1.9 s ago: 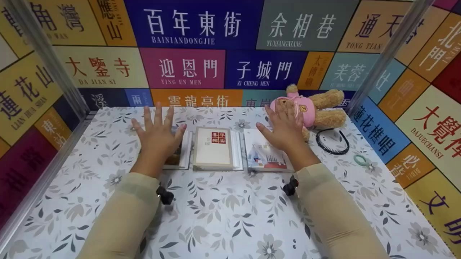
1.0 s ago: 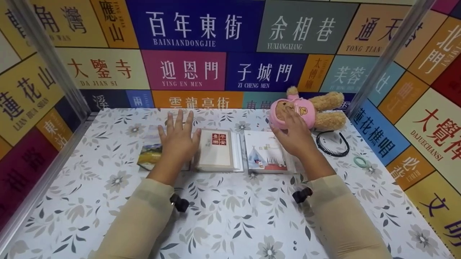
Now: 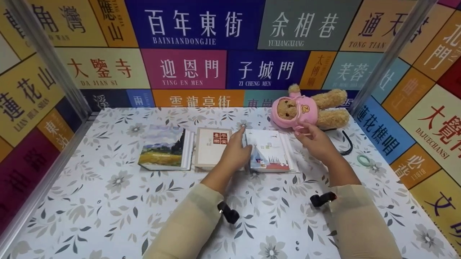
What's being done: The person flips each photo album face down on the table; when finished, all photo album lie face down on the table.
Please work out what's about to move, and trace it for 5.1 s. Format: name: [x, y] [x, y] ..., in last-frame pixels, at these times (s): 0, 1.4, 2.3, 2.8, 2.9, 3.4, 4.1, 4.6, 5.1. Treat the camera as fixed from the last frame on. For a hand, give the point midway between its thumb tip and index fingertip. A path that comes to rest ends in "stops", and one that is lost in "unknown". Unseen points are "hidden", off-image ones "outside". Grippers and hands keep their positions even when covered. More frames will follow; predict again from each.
white and blue illustrated photo album: [269, 151] [270, 148] [268, 140] [273, 140] [273, 140] [276, 141] [281, 144] [279, 149] [278, 150]
left hand: [252, 132] [256, 144] [267, 127] [272, 133] [270, 134] [274, 134] [268, 143] [265, 140] [264, 140]
right hand: [300, 123] [284, 151] [275, 133] [283, 126] [283, 127] [287, 128] [302, 130] [304, 136] [302, 137]

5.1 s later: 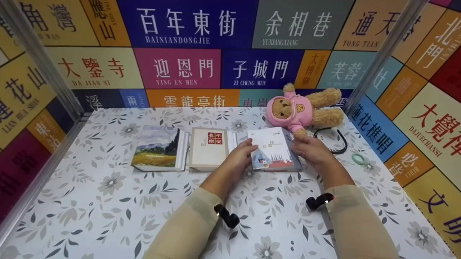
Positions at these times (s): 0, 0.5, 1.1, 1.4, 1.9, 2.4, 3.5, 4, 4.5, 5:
beige photo album with red Chinese characters: [210, 149] [210, 149] [210, 149] [210, 149] [210, 149] [211, 149] [210, 139] [213, 138] [215, 138] [218, 140]
left hand: [259, 139] [253, 132] [217, 122] [200, 122] [196, 128] [200, 136] [208, 122] [213, 125] [214, 127] [214, 133]
right hand: [297, 136] [289, 131] [251, 124] [237, 124] [235, 132] [232, 137] [221, 128] [224, 124] [226, 127] [232, 128]

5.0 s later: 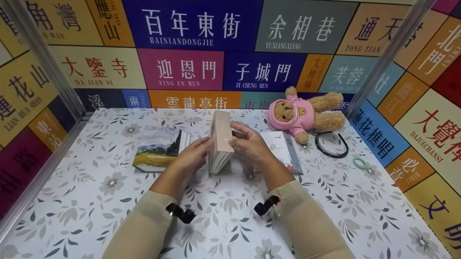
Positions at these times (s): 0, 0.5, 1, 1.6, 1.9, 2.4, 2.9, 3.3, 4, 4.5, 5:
landscape painting photo album: [159, 149] [159, 149] [159, 149] [159, 149] [159, 149] [159, 149] [159, 149] [159, 149] [157, 145] [167, 138] [172, 139]
left hand: [216, 135] [206, 135] [204, 134] [203, 132] [191, 123] [149, 114] [140, 126] [144, 133] [144, 124] [162, 123] [173, 125]
right hand: [234, 130] [238, 133] [243, 133] [240, 130] [230, 126] [194, 127] [180, 134] [179, 140] [176, 141] [179, 127] [184, 126]

